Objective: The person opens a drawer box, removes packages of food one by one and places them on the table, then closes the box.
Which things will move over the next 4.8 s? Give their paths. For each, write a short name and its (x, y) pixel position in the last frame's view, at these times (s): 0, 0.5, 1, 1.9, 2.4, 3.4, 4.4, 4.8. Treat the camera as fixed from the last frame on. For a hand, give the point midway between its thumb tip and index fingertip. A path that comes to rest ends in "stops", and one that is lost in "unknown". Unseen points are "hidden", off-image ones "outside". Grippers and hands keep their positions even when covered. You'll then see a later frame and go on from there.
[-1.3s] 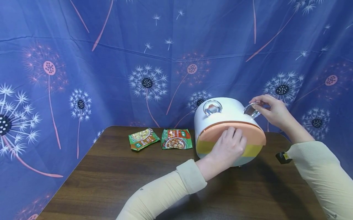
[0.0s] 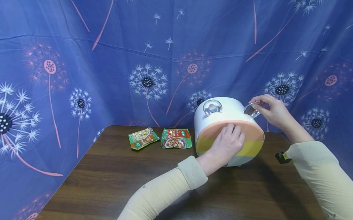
left hand: (244, 136) (245, 135) (247, 138) (244, 152) (240, 154) (238, 151) stops

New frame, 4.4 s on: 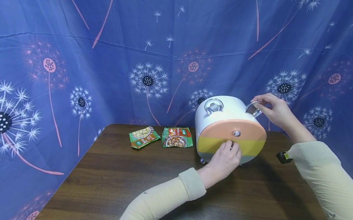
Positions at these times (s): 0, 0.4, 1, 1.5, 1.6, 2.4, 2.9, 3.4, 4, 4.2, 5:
left hand: (240, 150) (240, 150) (240, 150) (240, 151) (240, 151) (242, 153) (242, 154) (244, 154) (245, 153) (245, 153) (245, 157)

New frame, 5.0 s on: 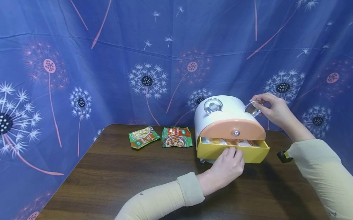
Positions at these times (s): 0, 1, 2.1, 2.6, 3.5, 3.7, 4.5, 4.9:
yellow drawer: (233, 151) (234, 155) (234, 155) (234, 155) (235, 156) (235, 157) (237, 160) (237, 160)
left hand: (244, 156) (245, 162) (246, 162) (246, 162) (248, 166) (249, 167) (251, 172) (252, 173)

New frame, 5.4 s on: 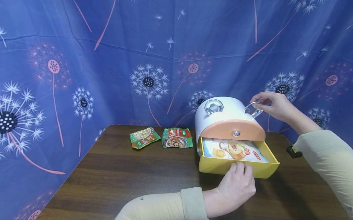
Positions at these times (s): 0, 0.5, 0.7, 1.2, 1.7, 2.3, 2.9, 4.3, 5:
left hand: (253, 174) (255, 175) (255, 174) (253, 173) (252, 177) (255, 156) (243, 150) (236, 156) (238, 157)

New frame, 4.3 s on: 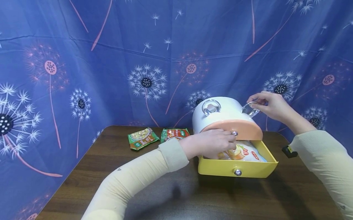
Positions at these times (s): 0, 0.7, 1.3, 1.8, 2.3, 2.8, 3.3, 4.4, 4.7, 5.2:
white and blue food packet: (236, 152) (235, 151) (235, 150) (236, 148) (237, 147) (239, 147) (240, 148) (250, 149) (253, 148) (249, 146)
left hand: (234, 156) (237, 157) (241, 156) (241, 153) (242, 152) (243, 151) (243, 151) (247, 153) (249, 151) (243, 150)

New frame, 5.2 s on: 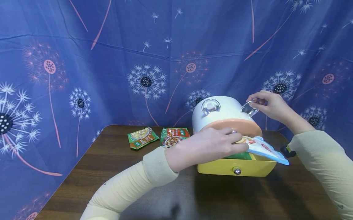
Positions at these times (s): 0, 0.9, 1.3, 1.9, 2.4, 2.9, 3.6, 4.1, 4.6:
white and blue food packet: (250, 145) (239, 136) (228, 131) (208, 127) (192, 126) (183, 124) (175, 127) (170, 130) (167, 134)
left hand: (243, 149) (229, 139) (220, 136) (203, 132) (188, 133) (180, 133) (174, 135) (169, 136) (167, 139)

